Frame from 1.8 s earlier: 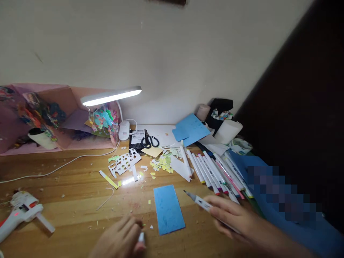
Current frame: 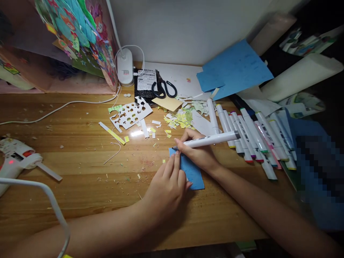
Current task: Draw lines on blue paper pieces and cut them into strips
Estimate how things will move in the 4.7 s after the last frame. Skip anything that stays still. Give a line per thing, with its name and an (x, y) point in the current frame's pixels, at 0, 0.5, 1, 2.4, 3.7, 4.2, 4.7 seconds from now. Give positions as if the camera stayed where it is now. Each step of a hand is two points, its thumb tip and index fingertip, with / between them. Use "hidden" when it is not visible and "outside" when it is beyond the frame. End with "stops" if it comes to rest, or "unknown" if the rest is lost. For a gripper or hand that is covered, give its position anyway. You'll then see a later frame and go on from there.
white marker with grey tip: (207, 141) (209, 141) (212, 140) (214, 138) (219, 137) (226, 139) (224, 139)
right hand: (175, 140)/(186, 147) (176, 140)/(186, 147) (178, 138)/(188, 146) (182, 138)/(192, 145) (186, 137)/(196, 144) (189, 136)/(200, 143) (187, 138)/(197, 145)

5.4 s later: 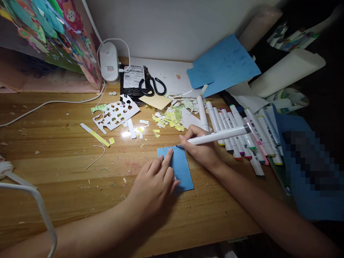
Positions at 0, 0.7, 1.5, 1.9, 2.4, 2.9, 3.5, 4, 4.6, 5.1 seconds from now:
white marker with grey tip: (216, 137) (214, 137) (218, 135) (223, 135) (221, 135) (225, 134) (234, 141) (200, 133) stops
marker cap: hidden hidden hidden hidden hidden hidden (164, 155) (142, 135) stops
left hand: (176, 178)/(168, 179) (177, 177)/(169, 178) (176, 177)/(168, 179) (176, 178)/(168, 179) (177, 178)/(169, 179) (177, 178)/(169, 179) (167, 162)/(161, 159) (143, 140)/(141, 127) (95, 125)/(90, 118) (104, 124)/(97, 117)
right hand: (179, 137)/(190, 143) (178, 138)/(189, 144) (181, 137)/(192, 143) (185, 136)/(196, 142) (185, 136)/(196, 142) (187, 134)/(197, 141) (197, 124)/(205, 123) (197, 132)/(200, 123) (199, 132)/(204, 128) (197, 136)/(201, 129)

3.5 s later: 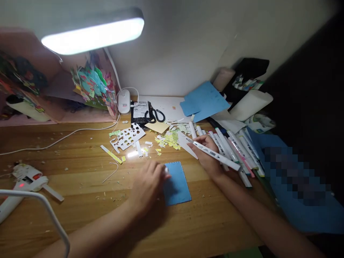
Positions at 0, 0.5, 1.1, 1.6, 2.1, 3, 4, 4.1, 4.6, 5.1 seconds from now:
white marker with grey tip: (216, 156) (195, 151) (196, 153) (195, 153) (198, 153) (192, 178) (198, 172) (198, 173) (192, 175) (191, 175)
marker cap: (166, 170) (149, 152) stops
pale yellow card: (157, 127) (157, 127) (157, 127) (157, 127) (156, 127) (154, 183) (155, 181) (155, 182) hidden hidden
left hand: (169, 174)/(164, 172) (150, 157)/(149, 147) (115, 146)/(112, 141) (120, 145)/(115, 140) (164, 124)/(164, 121) (150, 196)/(162, 182) (156, 198)/(165, 174) (156, 198)/(165, 174) unknown
right hand: (189, 143)/(195, 142) (192, 150)/(193, 143) (193, 150)/(196, 146) (192, 154)/(194, 147) (196, 149)/(197, 147) (175, 167)/(176, 166) (177, 166)/(171, 156) (177, 165)/(173, 157) (172, 172)/(171, 169) (171, 174)/(171, 169)

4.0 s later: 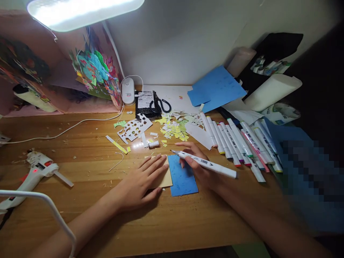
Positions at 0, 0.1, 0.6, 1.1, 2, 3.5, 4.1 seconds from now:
white marker with grey tip: (206, 164) (206, 165) (200, 168) (199, 168) (202, 167) (208, 162) (205, 165)
pale yellow card: (160, 172) (160, 172) hidden hidden hidden (160, 174) (161, 185)
right hand: (183, 157)/(177, 147) (183, 157)/(179, 149) (178, 164)/(177, 161) (177, 165)/(177, 161) (179, 166)/(179, 164) (182, 164)/(183, 165) (180, 167)/(182, 165)

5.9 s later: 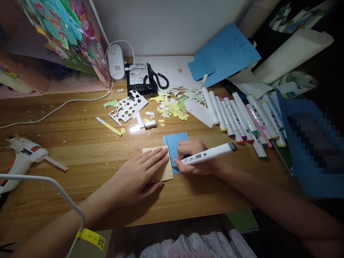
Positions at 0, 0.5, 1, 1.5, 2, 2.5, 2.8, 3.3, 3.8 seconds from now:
white marker with grey tip: (207, 155) (207, 159) (222, 134) (216, 137) (206, 137) (203, 139) (204, 139) stops
pale yellow card: (158, 164) (158, 164) (160, 160) (159, 152) (159, 151) (159, 152) (159, 152) (159, 151) hidden
right hand: (176, 160)/(185, 164) (177, 167)/(188, 169) (184, 138)/(196, 144) (178, 137)/(187, 140) (179, 137)/(179, 135) (178, 139)/(178, 137) (178, 140)/(179, 137) (179, 142)/(182, 141) (180, 144)/(183, 143)

